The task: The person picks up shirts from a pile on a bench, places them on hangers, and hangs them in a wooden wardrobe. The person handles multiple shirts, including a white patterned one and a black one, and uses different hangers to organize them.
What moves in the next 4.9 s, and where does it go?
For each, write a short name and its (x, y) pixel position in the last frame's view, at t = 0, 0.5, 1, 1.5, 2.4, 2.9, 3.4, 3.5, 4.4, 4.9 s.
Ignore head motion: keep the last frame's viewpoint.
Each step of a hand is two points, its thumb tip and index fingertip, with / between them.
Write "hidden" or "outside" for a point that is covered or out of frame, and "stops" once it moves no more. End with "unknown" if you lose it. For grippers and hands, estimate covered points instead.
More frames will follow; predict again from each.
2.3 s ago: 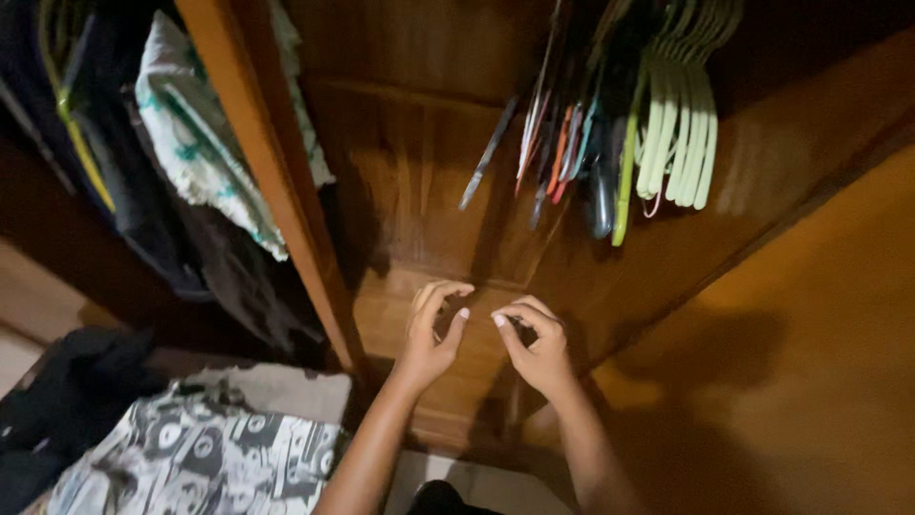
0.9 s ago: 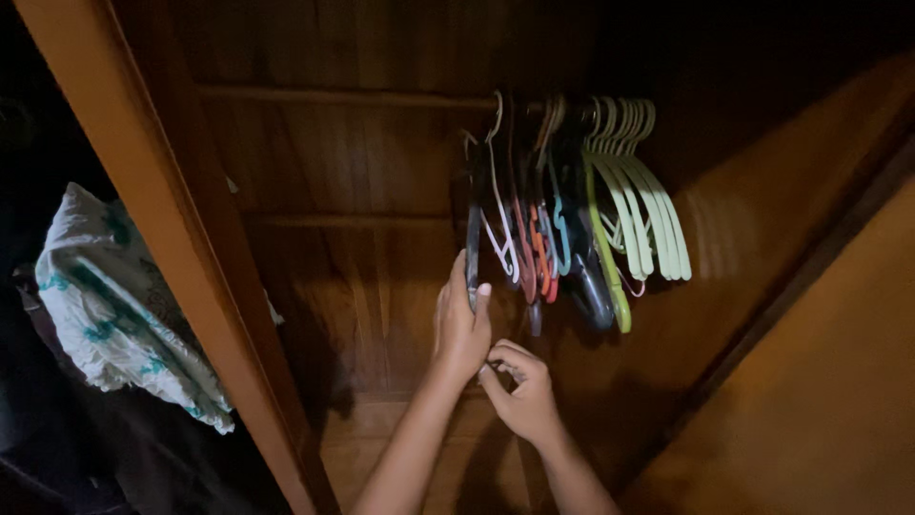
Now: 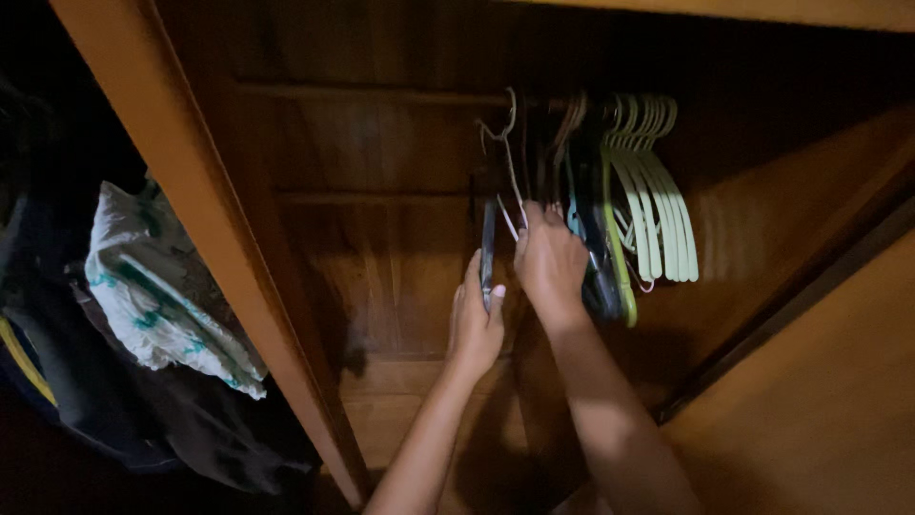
thin pale pink hanger: (513, 186) (522, 186) (523, 179) (514, 186) (520, 204) stops
dark red hanger: (529, 280) (529, 280) (529, 280) (529, 280) (529, 280) (529, 280) (529, 280) (529, 280) (569, 276) (571, 281)
left hand: (501, 287)/(475, 250) (501, 296)/(475, 261) (503, 297)/(478, 258) (491, 302)/(466, 263) (485, 305)/(467, 271) (488, 306)/(470, 270) (486, 305)/(469, 268) stops
right hand: (523, 234)/(529, 207) (541, 232)/(534, 207) (536, 225)/(531, 202) (526, 230)/(524, 208) (511, 228)/(520, 242) (516, 226)/(524, 216) (512, 206)/(516, 215) (514, 205)/(514, 229) (536, 200)/(534, 230) (541, 206)/(539, 234)

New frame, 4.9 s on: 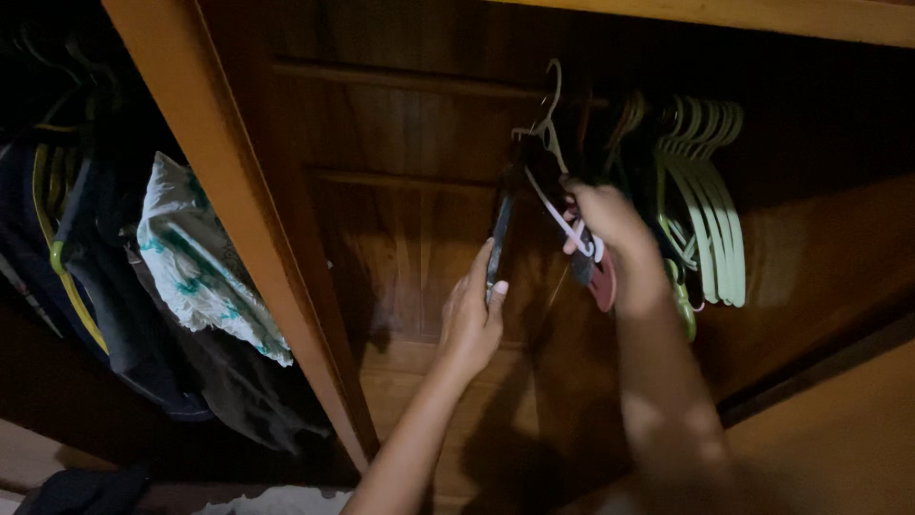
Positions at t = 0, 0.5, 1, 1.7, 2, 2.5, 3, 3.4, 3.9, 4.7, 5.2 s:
black hanger with metal hook: (506, 200) (493, 207) (490, 197) (462, 210) (455, 228) (440, 254) (446, 257) (459, 254) (463, 247) (441, 291) (431, 396)
thin pale pink hanger: (552, 179) (545, 180) (546, 175) (544, 188) (539, 183) (513, 190) stops
dark red hanger: (598, 260) (589, 266) (598, 263) (564, 275) (558, 271) (549, 254) (524, 226) (520, 230) (507, 220) (535, 239) (535, 239)
left hand: (503, 282)/(488, 236) (490, 291)/(475, 244) (481, 277)/(468, 231) (457, 308)/(436, 267) (449, 332)/(428, 289) (432, 361)/(415, 318) (434, 365)/(421, 323) (443, 364)/(429, 321) (446, 350)/(433, 309) (429, 407)/(408, 377) outside
right hand: (568, 181)/(564, 210) (559, 184)/(553, 208) (566, 179)/(559, 201) (552, 200)/(547, 221) (556, 195)/(538, 209) (536, 193)/(537, 194) (537, 198)/(522, 204) (534, 205)/(522, 205) (529, 200)/(521, 200) (540, 320)/(538, 316) (437, 450)/(419, 445)

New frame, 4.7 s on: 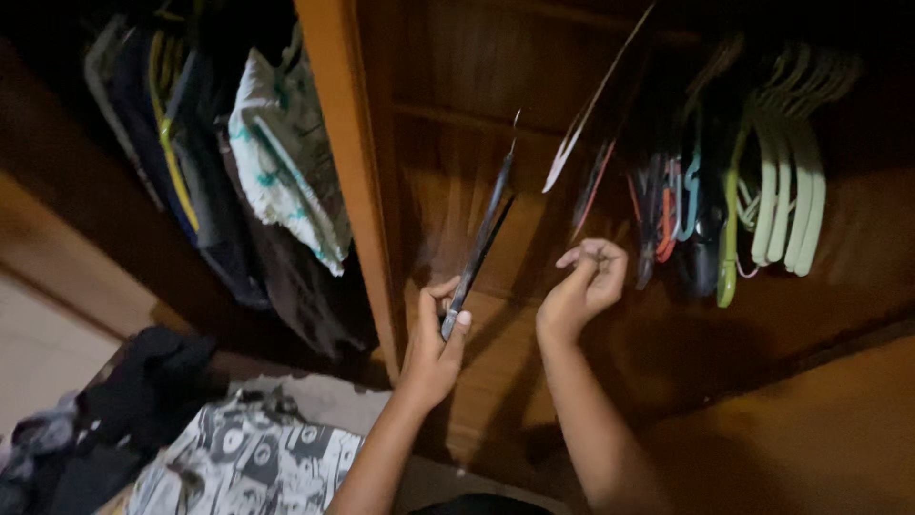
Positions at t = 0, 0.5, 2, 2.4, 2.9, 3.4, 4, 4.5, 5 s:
black hanger with metal hook: (495, 203) (470, 300) (426, 450) (245, 476) outside outside outside outside (13, 506)
left hand: (467, 309)/(452, 280) (453, 438)/(426, 425) outside outside outside outside outside outside outside
right hand: (590, 252)/(589, 248) (469, 350)/(453, 345) outside outside outside outside (164, 459)/(169, 459) (93, 466)/(64, 477) (35, 450)/(52, 460)

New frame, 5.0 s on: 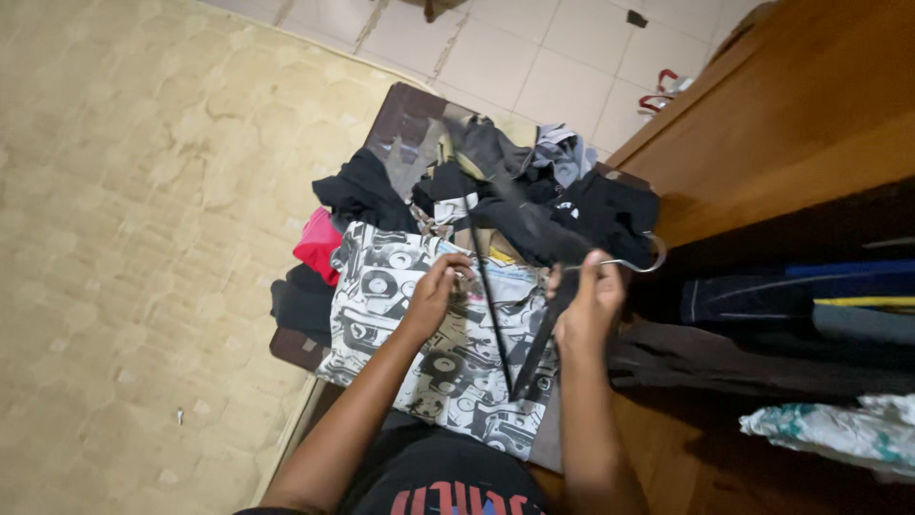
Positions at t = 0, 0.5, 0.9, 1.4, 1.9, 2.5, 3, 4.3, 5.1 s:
black hanger with metal hook: (543, 240) (548, 155) (499, 158) (491, 207) (514, 250) (529, 279) (527, 285) (528, 289) (516, 304)
left hand: (453, 268)/(467, 266) (447, 264)/(424, 250) (439, 255)/(426, 244) (425, 243)/(416, 241) (422, 249)/(415, 248) (409, 243)/(405, 235) (406, 251)/(405, 242) (408, 249)/(403, 248) (418, 255)/(412, 253)
right hand: (596, 252)/(582, 257) (601, 155)/(581, 169) (543, 151)/(531, 172) (517, 197)/(512, 213) (544, 241)/(539, 255) (558, 279)/(555, 284) (559, 287)/(557, 294) (557, 293)/(554, 301) (543, 317)/(539, 302)

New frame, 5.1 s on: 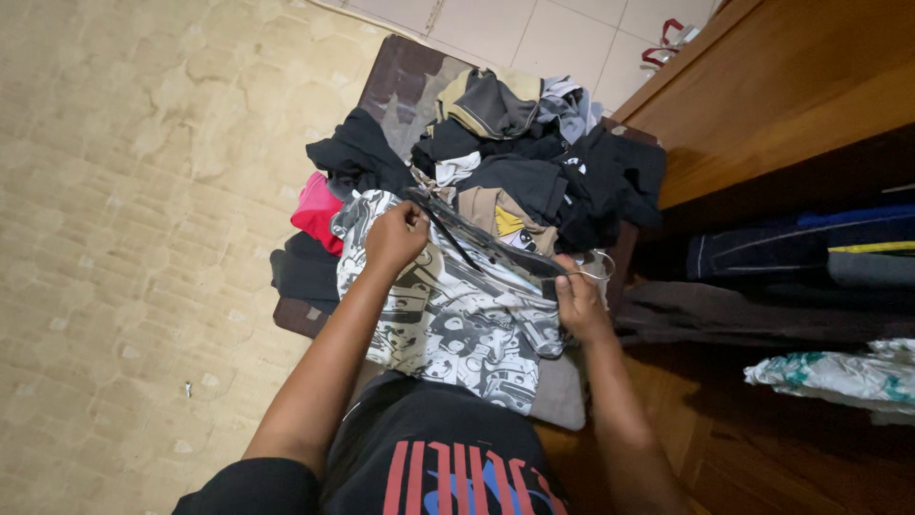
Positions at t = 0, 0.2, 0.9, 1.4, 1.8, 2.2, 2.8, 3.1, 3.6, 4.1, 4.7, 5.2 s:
black hanger with metal hook: (532, 263) (533, 264) (521, 260) (519, 260) (524, 266) (527, 272) (518, 279) (483, 265) (507, 287) (514, 317) (539, 367) outside
white cassette-patterned shirt: (450, 308) (449, 307) (450, 313) (454, 313) (454, 311) (452, 317) (451, 326) (452, 331) (448, 356) (440, 371) (455, 419) outside
left hand: (426, 218)/(420, 217) (425, 222)/(419, 221) (405, 221)/(383, 182) (399, 220)/(398, 201) (400, 217)/(396, 197) (394, 211)/(390, 209) (416, 215)/(410, 213) (437, 241)/(427, 237) (426, 286)/(431, 261) (432, 299)/(432, 280) (448, 357)/(444, 325) (465, 460)/(477, 437)
right hand: (560, 275)/(555, 260) (574, 268)/(561, 260) (553, 245)/(550, 261) (554, 255)/(559, 239) (539, 271)/(543, 267) (542, 279)/(548, 276) (532, 282)/(538, 276) (498, 269)/(504, 263) (525, 289)/(532, 286) (540, 351)/(564, 307) (577, 420)/(595, 410) outside

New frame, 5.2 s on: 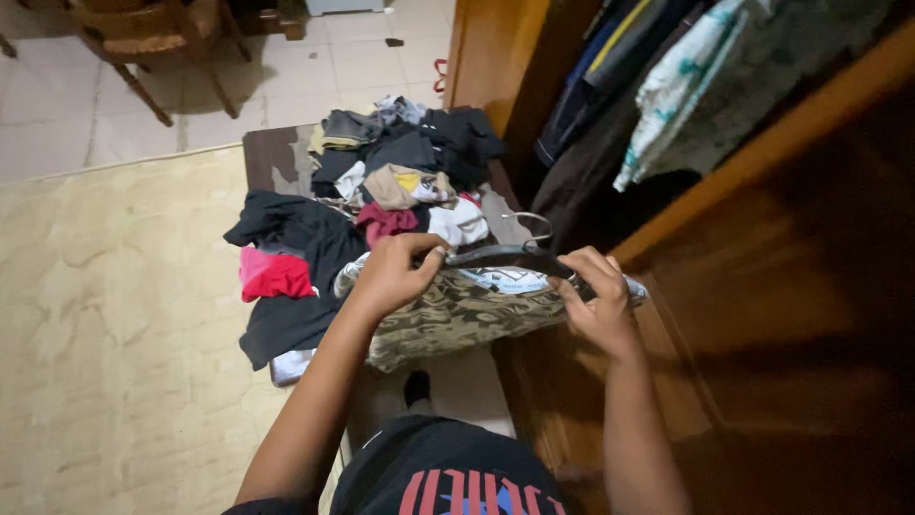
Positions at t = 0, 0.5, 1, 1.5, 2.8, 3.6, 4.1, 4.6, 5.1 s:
black hanger with metal hook: (515, 257) (576, 342) (618, 374) (690, 404) (648, 372) (629, 323) (635, 336) (650, 375) (696, 376)
white cassette-patterned shirt: (472, 308) (527, 375) (558, 438) (569, 425) (575, 438) (599, 425) (583, 403) (577, 412) (615, 427)
left hand: (439, 255)/(442, 249) (505, 314)/(507, 303) (531, 374)/(537, 327) (451, 317)/(478, 298) (561, 358)/(568, 341) (543, 324)/(546, 304) (549, 329)/(553, 314) (576, 356)/(577, 335) (550, 306)/(577, 293)
right hand: (553, 278)/(560, 260) (611, 373)/(619, 356) (652, 418)/(670, 407) (716, 453)/(733, 446) (706, 468)/(726, 449) (758, 513)/(766, 513) (745, 480)/(754, 472) (658, 414)/(677, 412) (710, 438)/(726, 437)

